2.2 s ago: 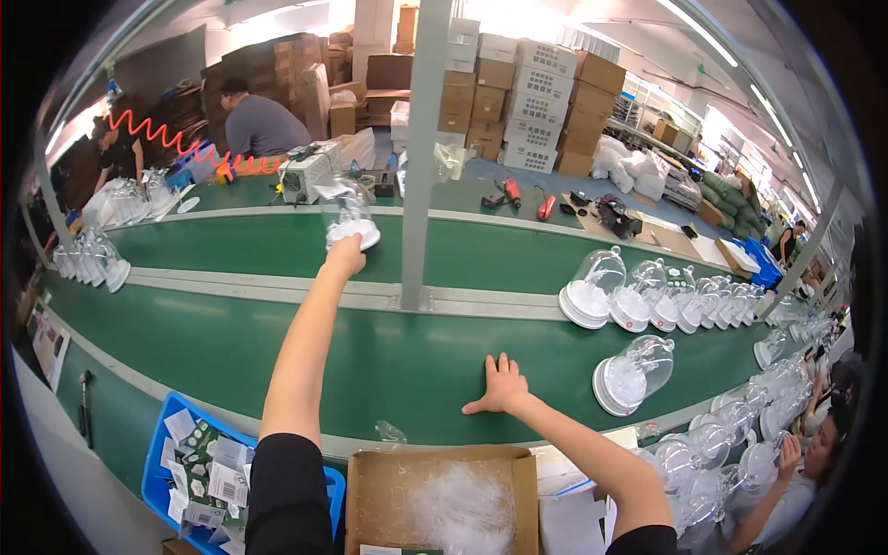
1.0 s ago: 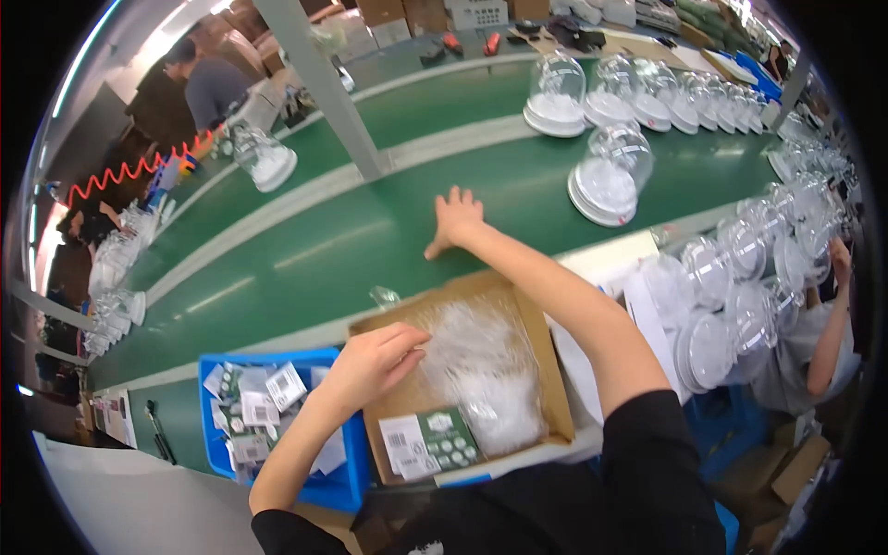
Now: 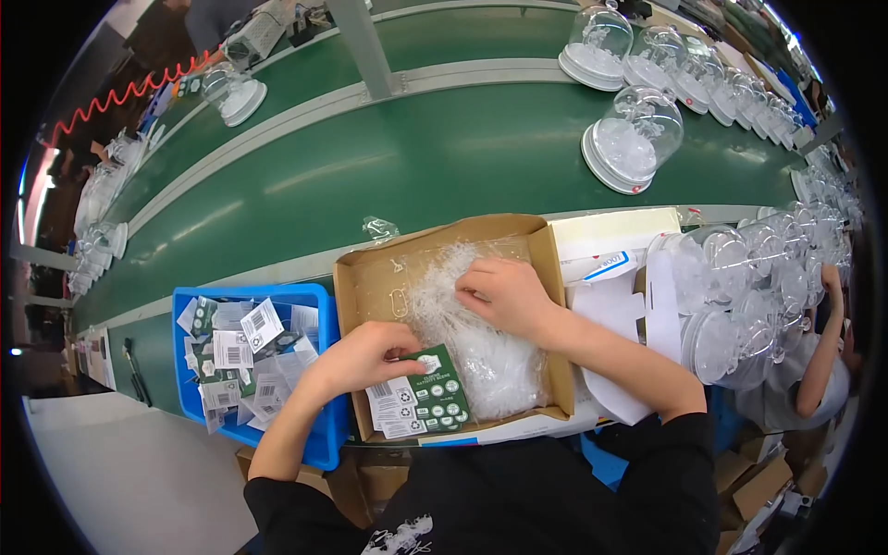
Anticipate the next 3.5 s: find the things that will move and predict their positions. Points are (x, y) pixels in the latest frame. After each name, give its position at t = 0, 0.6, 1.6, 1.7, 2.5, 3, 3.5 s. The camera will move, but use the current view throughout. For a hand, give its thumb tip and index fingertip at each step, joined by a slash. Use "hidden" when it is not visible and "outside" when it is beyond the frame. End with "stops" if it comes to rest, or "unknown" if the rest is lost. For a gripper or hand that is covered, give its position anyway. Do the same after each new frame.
green and white barcode tag: (413, 386) (412, 380) (402, 351) (414, 342) (424, 322) (430, 301) (426, 240)
thin clear plastic loop fastener: hidden (453, 292) (455, 275) (462, 267) hidden hidden hidden
left hand: (423, 372)/(413, 361) (415, 365)/(408, 357) (401, 330)/(414, 311) (400, 332)/(413, 295) (406, 323)/(414, 310) (402, 309)/(400, 276) (423, 248)/(420, 222)
right hand: (462, 297)/(467, 291) (458, 297)/(464, 294) (466, 281)/(457, 260) (471, 279)/(461, 246) (464, 337)/(454, 331) (460, 341)/(446, 338) (476, 246)/(468, 239)

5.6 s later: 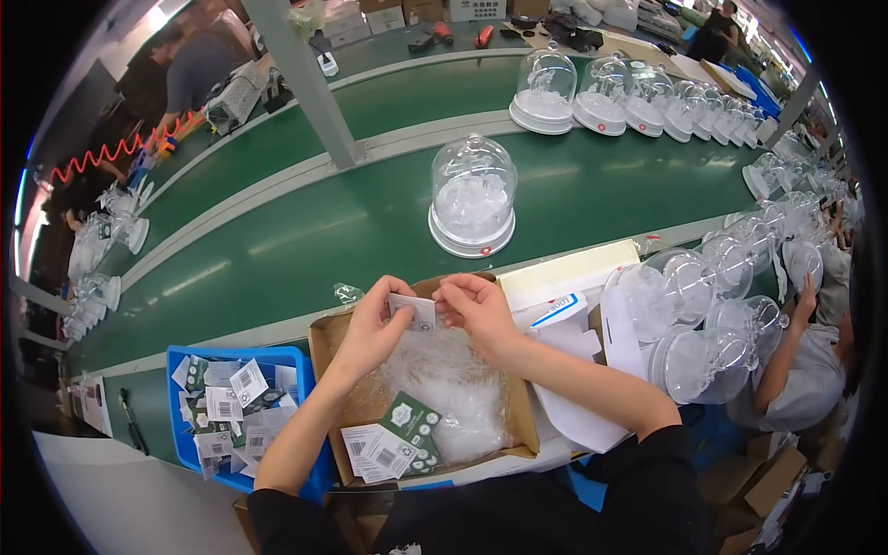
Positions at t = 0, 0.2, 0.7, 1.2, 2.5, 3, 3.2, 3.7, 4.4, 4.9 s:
thin clear plastic loop fastener: (434, 300) (435, 298) (434, 299) (433, 298) (421, 285) (415, 300) (421, 303) stops
right hand: (447, 287)/(440, 285) (446, 287)/(441, 285) (442, 290)/(437, 290) (441, 290)/(434, 293) (444, 294)/(433, 284) (434, 308)/(421, 296) (438, 300)/(433, 291) (435, 307)/(434, 299) (431, 309)/(430, 302) (432, 309)/(427, 304)

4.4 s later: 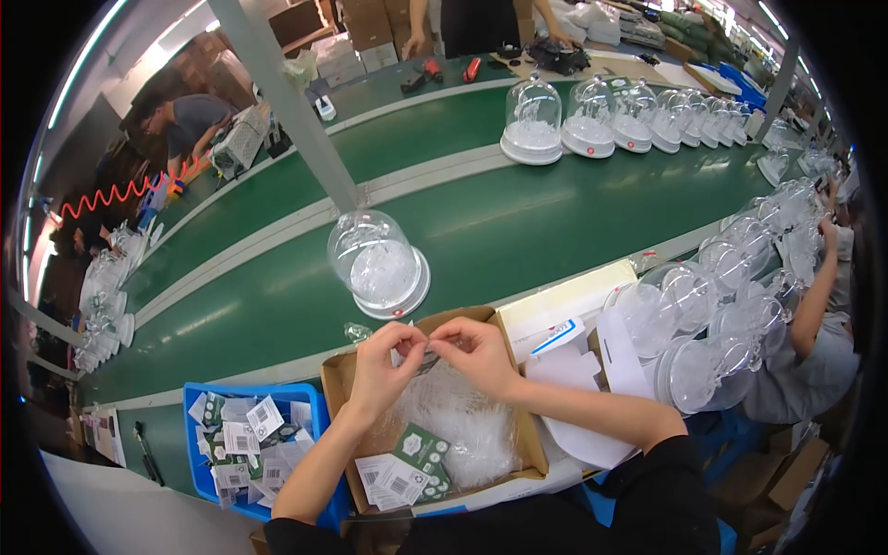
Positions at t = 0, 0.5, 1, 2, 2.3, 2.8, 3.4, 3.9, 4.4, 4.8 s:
clear dome ornament with white base: (379, 265) (379, 265) (379, 265) (379, 265) (379, 265) (379, 265) (379, 265) (379, 265) (379, 265) (244, 328)
green and white barcode tag: (425, 361) (426, 362) (425, 362) (312, 266) (312, 266) (306, 268) (283, 277) (287, 276) (269, 287) (254, 296)
thin clear plastic loop fastener: (427, 341) (428, 344) (424, 341) (320, 225) (316, 227) (317, 231) (307, 235) (297, 241) (301, 244) hidden
left hand: (422, 346)/(420, 342) (421, 346)/(416, 333) (422, 344)/(412, 333) (308, 241)/(306, 230) (304, 243)/(304, 233) (310, 242)/(311, 230) (308, 238)/(310, 240) (296, 246)/(293, 244) (292, 254)/(287, 249) (267, 259)/(273, 254)
right hand: (434, 346)/(432, 339) (435, 346)/(430, 341) (433, 344)/(429, 339) (332, 221)/(334, 217) (327, 227)/(331, 224) (322, 233)/(328, 230) (305, 239)/(308, 237) (300, 245)/(304, 240) (320, 242)/(320, 238) (479, 259)/(483, 215)

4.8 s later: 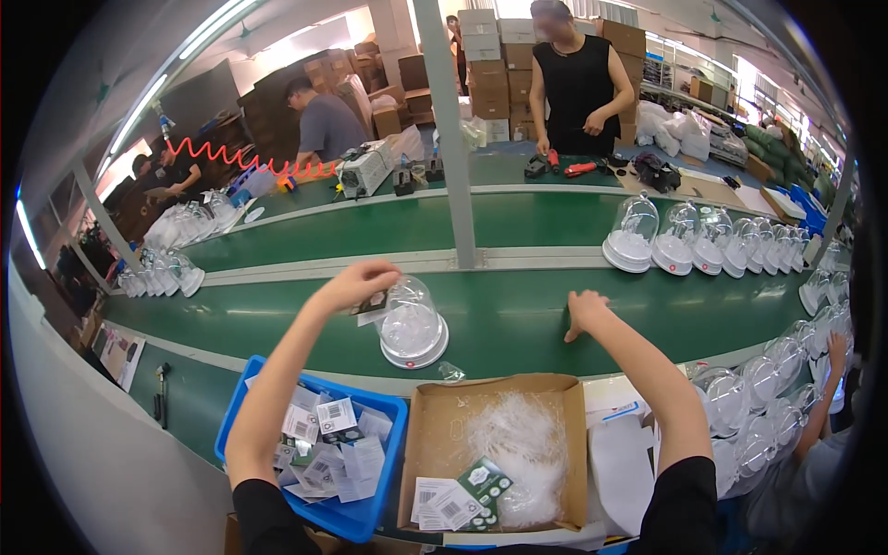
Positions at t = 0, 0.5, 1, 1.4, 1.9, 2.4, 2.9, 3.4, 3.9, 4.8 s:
clear dome ornament with white base: (411, 323) (404, 247) (424, 207) (414, 209) (319, 214) stops
green and white barcode tag: (372, 307) (374, 231) (386, 207) (393, 193) hidden hidden hidden hidden hidden hidden
green and white barcode tag: (469, 494) (469, 494) (469, 494) (469, 494) (469, 494) (475, 492) (498, 483) (476, 453) (491, 400) (492, 407)
left hand: (398, 280)/(401, 278) (388, 215)/(386, 206) (413, 187)/(419, 169) (411, 209)/(407, 191) (394, 452)/(405, 432) (470, 478)/(464, 453) (498, 463)/(484, 467) (468, 438)/(472, 420) (479, 408)/(479, 381) (489, 417)/(486, 393)
right hand: (565, 341)/(576, 304) (563, 351)/(569, 301) (562, 357)/(564, 306) (548, 357)/(554, 311) (542, 339)/(552, 305) (528, 432)/(533, 415) (518, 433)/(522, 426) (514, 423)/(518, 423) (514, 407)/(508, 395) (520, 412)/(517, 405)

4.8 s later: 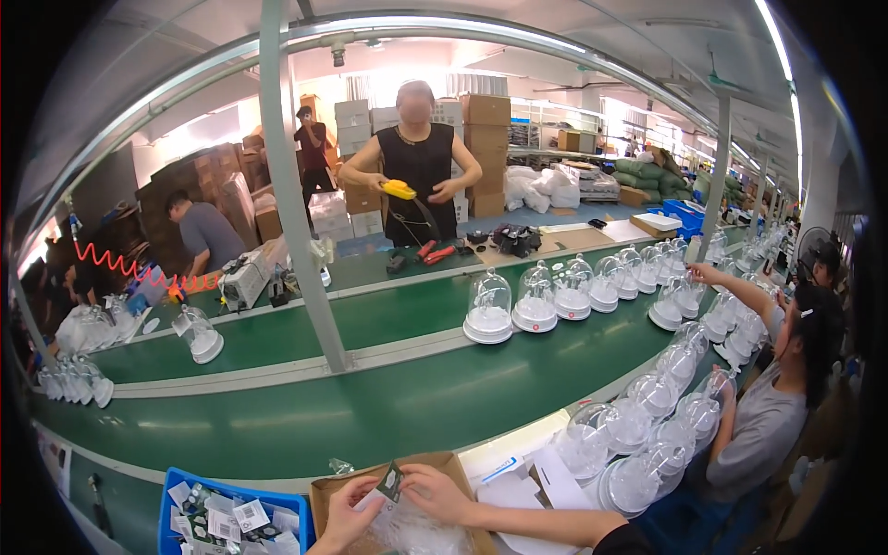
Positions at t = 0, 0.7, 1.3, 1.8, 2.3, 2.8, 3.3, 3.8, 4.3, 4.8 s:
green and white barcode tag: (382, 490) (384, 524) (387, 517) (384, 513) (390, 515) (391, 517) (390, 518) (395, 525) stops
thin clear plastic loop fastener: hidden hidden hidden (414, 496) (408, 504) (408, 502) (404, 507) stops
left hand: (382, 499)/(374, 479) (390, 513)/(382, 504) (390, 512)/(391, 496) (390, 513)/(390, 501) (393, 512)/(395, 500) (394, 513)/(394, 500) (392, 513)/(391, 500) (396, 518)/(396, 504) (397, 518)/(396, 510) (391, 513)/(394, 507)
right hand: (409, 490)/(404, 484) (403, 519)/(399, 515) (410, 508)/(407, 503) (417, 484)/(416, 491) (417, 484)/(413, 492) (415, 486)/(411, 493) (409, 503)/(406, 510) stops

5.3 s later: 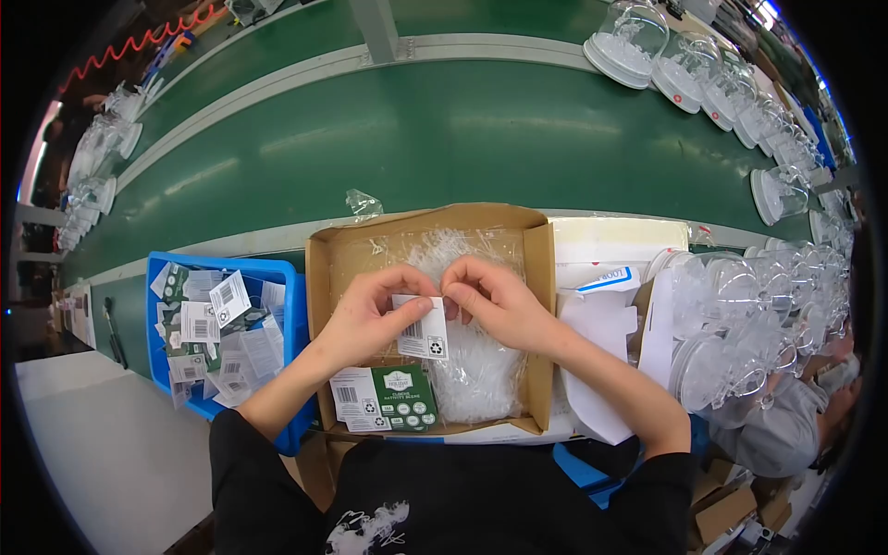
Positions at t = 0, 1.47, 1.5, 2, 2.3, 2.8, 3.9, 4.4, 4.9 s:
green and white barcode tag: (420, 326) (424, 322) (424, 321) (424, 319) (418, 321) (416, 320) (422, 326) (420, 259) (452, 263)
left hand: (429, 306)/(434, 297) (426, 302)/(431, 292) (426, 302)/(432, 292) (429, 304)/(428, 295) (424, 306)/(424, 296) (429, 306)/(425, 294) (417, 293)/(413, 284) (410, 295)/(404, 288) (423, 304)/(433, 297)
right hand: (450, 291)/(447, 297) (451, 293)/(446, 298) (451, 293)/(446, 298) (447, 296)/(444, 302) (446, 294)/(439, 300) (457, 273)/(446, 284) (451, 296)/(437, 294) (460, 281)/(445, 290) (461, 289)/(445, 289)

